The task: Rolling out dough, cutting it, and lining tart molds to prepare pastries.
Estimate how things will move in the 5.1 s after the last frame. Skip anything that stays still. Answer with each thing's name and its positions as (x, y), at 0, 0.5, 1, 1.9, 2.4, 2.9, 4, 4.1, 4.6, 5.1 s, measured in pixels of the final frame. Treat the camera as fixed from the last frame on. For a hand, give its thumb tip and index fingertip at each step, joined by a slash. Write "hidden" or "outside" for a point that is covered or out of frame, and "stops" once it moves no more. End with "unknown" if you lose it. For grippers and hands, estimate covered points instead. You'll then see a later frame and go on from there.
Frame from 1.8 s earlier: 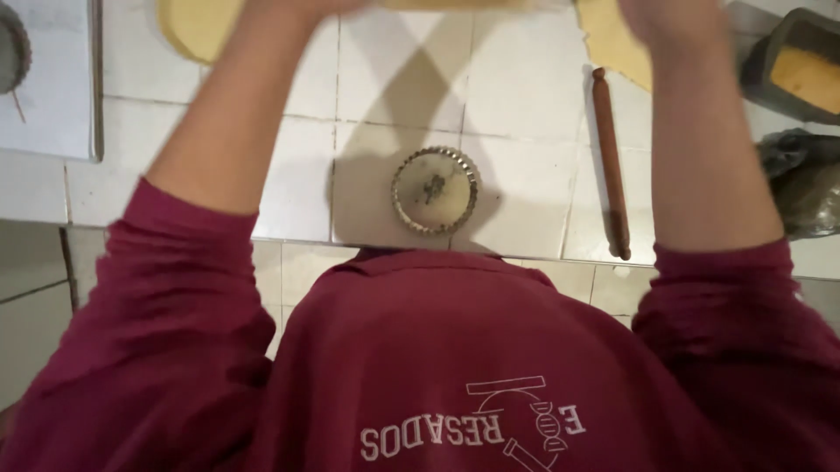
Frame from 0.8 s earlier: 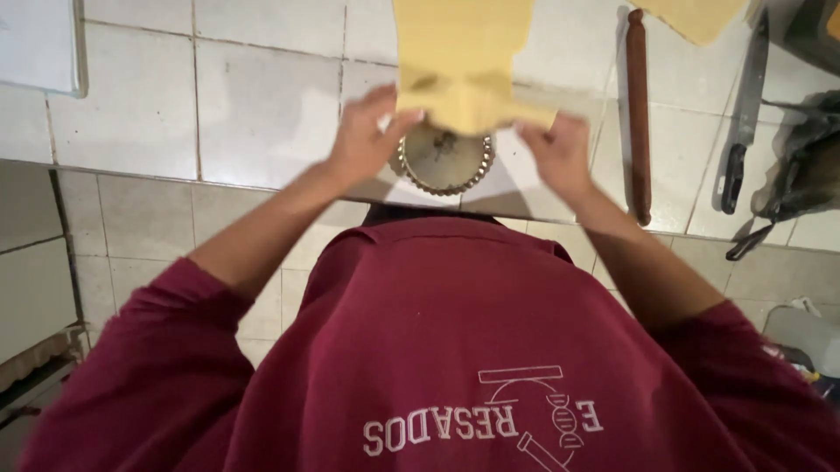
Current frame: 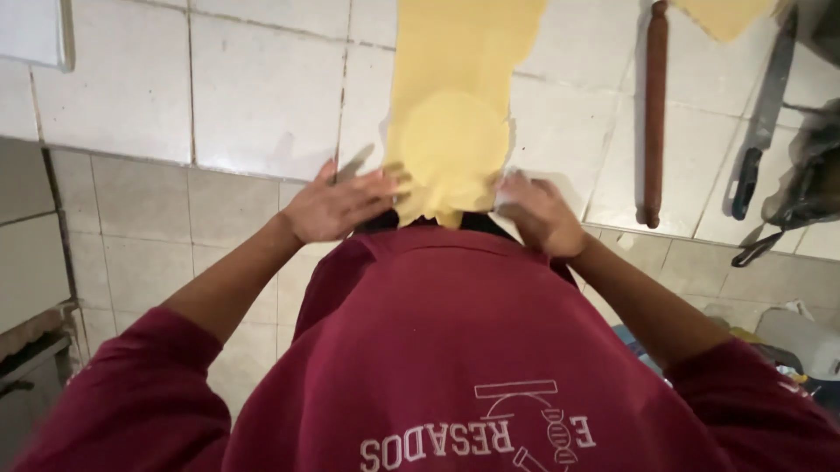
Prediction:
long yellow dough sheet: (454, 98) (452, 91) (455, 76) outside outside (462, 16) (471, 42) (475, 40) outside outside
fluted metal tart mold: hidden hidden hidden outside outside (465, 33) hidden hidden hidden hidden
left hand: (367, 209)/(394, 199) (408, 145)/(394, 145) (411, 125)/(394, 127) outside outside (433, 106)/(422, 94) (463, 113)/(471, 119) (464, 107)/(477, 113) (495, 89)/(487, 92) (486, 74)/(480, 75)
right hand: (500, 201)/(489, 199) (486, 161)/(498, 159) (500, 131)/(503, 135) outside outside (501, 100)/(496, 95) (521, 114)/(507, 103) (523, 118)/(506, 105) (531, 81)/(495, 52) (539, 93)/(482, 54)

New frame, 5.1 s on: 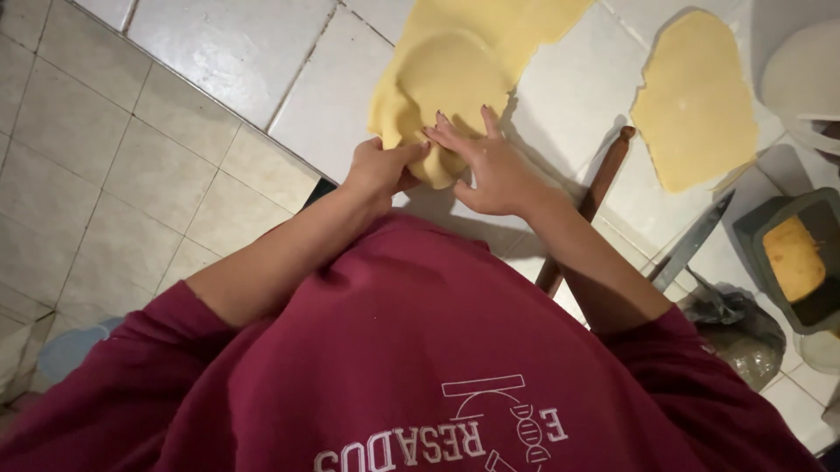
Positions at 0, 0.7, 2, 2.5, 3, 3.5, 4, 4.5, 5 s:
long yellow dough sheet: (462, 63) (465, 52) (471, 41) (476, 43) (481, 58) (474, 79) (481, 89) (477, 84) (457, 72)
left hand: (424, 142)/(421, 137) (407, 113)/(405, 122) (393, 94)/(378, 95) (384, 86)/(355, 82) (422, 65)/(403, 71) (421, 65)/(411, 44) (421, 78)/(408, 46) (415, 83)/(405, 52) (426, 49)/(393, 8)
right hand: (460, 184)/(424, 125) (463, 174)/(430, 111) (401, 144)/(421, 78) (397, 151)/(419, 82) (396, 154)/(424, 87) (384, 154)/(423, 97) (362, 149)/(425, 86) (354, 150)/(426, 90) (337, 128)/(431, 82)

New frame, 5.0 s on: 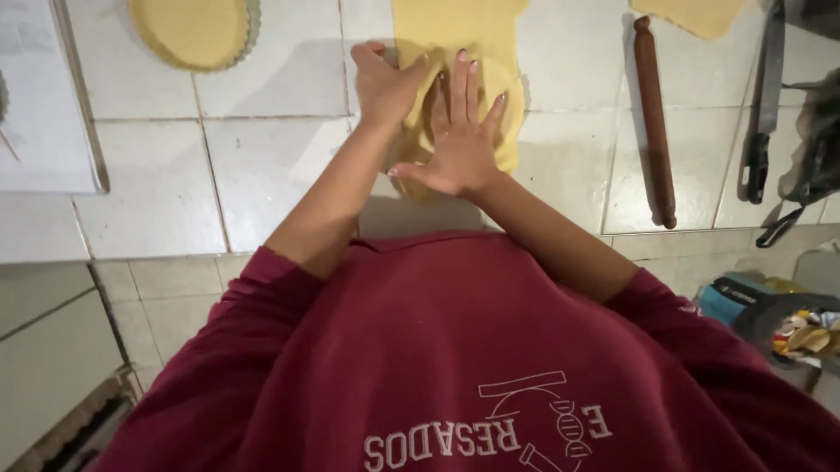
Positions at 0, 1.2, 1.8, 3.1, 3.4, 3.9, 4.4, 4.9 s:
long yellow dough sheet: (459, 55) (434, 53) (458, 47) (471, 44) (469, 48) (471, 49) (467, 52) (461, 50)
left hand: (423, 57)/(381, 44) (422, 74)/(368, 3) (503, 146)/(481, 79) (515, 142)/(495, 83) (505, 134)/(487, 85) (502, 140)/(486, 85) (507, 142)/(495, 82) (510, 142)/(494, 82)
right hand: (390, 164)/(443, 79) (384, 153)/(442, 69) (492, 57)/(501, 64) (491, 64)/(523, 24) (492, 62)/(518, 29) (493, 70)/(524, 36) (507, 66)/(523, 56) (503, 70)/(517, 64)

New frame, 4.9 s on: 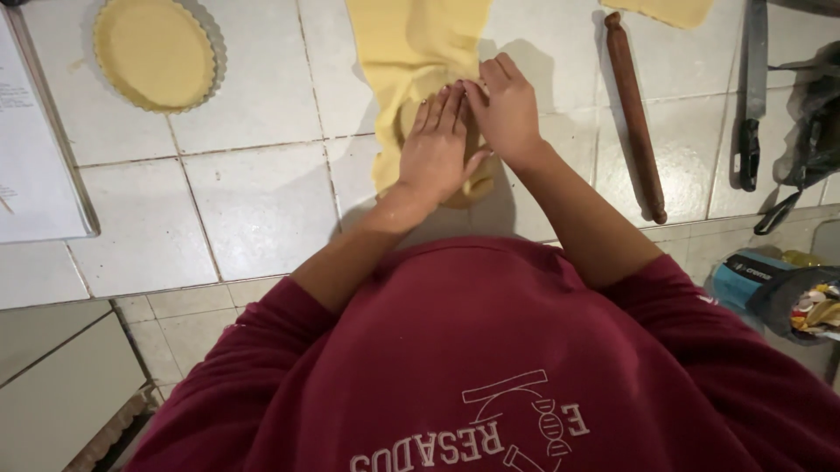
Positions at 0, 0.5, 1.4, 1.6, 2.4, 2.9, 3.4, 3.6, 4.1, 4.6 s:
long yellow dough sheet: (423, 68) (422, 72) (422, 78) (421, 77) (427, 85) (450, 89) stops
wooden rolling pin: (635, 118) (635, 118) (635, 118) (635, 118) (635, 118) (632, 116) (495, 139) (496, 138) (503, 75) (516, 73)
left hand: (485, 152)/(462, 95) (484, 164)/(469, 97) (489, 186)/(467, 104) (491, 187)/(471, 108) (488, 191)/(477, 114) (490, 196)/(481, 125) (499, 195)/(487, 129) (501, 194)/(492, 127) stops
right hand: (469, 82)/(481, 76) (478, 98)/(485, 95) (481, 107)/(493, 111) (478, 110)/(487, 102) (510, 126)/(518, 128) (629, 157)/(643, 145) (519, 164)/(522, 138) (521, 164)/(526, 125) (503, 58)/(549, 19) (531, 92)/(532, 64)

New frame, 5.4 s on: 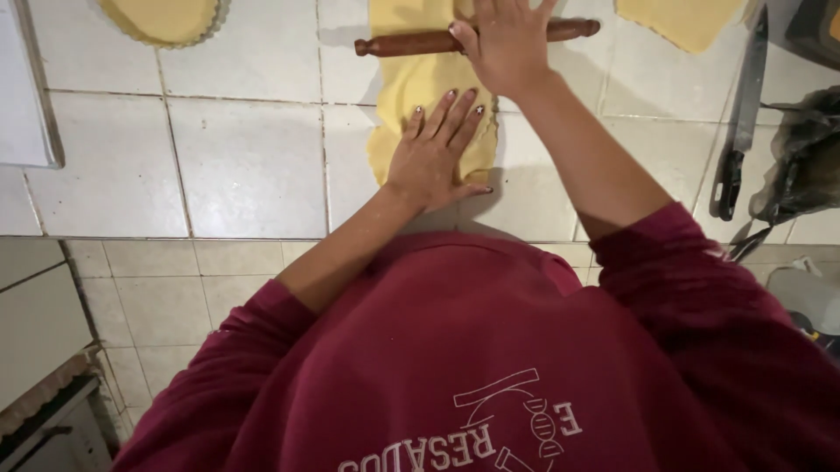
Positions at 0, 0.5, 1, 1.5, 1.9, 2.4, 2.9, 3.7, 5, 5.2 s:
wooden rolling pin: (476, 38) (466, 51) (419, 114) (448, 28) (454, 37) (469, 42) (431, 92) (428, 158) (437, 126) (438, 159)
left hand: (487, 191)/(475, 106) (477, 190)/(456, 117) (465, 171)/(460, 116) (489, 202)/(454, 114) (491, 195)/(455, 118) (461, 188)/(443, 141) unknown
right hand: (458, 27)/outside (505, 75)/(502, 50) (382, 148)/(397, 86) outside (477, 50)/(469, 34) (526, 80)/(524, 55) (495, 117)/(488, 77) (475, 157)/(489, 105) (473, 152)/(499, 100) (473, 202)/(496, 149)

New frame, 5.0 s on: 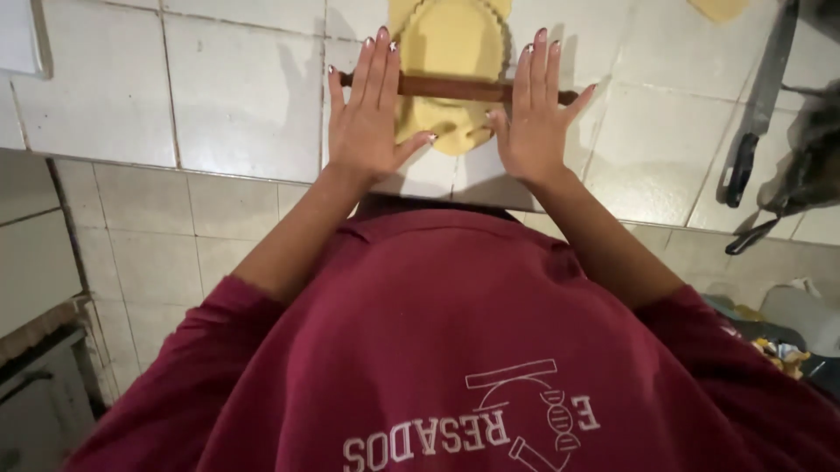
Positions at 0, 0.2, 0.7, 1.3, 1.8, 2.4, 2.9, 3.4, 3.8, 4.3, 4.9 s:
long yellow dough sheet: (450, 59) (450, 59) (450, 59) (450, 59) outside outside outside stops
fluted metal tart mold: (454, 47) (454, 47) (454, 47) (454, 47) (454, 47) outside outside hidden hidden hidden hidden
wooden rolling pin: (455, 89) (453, 125) (444, 121) (647, 54) (671, 25) stops
left hand: (435, 143)/(391, 60) (427, 188)/(390, 110) (388, 118)/(360, 66) outside outside outside outside outside outside outside outside
right hand: (493, 118)/(527, 62) (487, 172)/(517, 115) (510, 143)/(515, 118) (653, 115)/(669, 101) outside outside outside outside outside outside outside

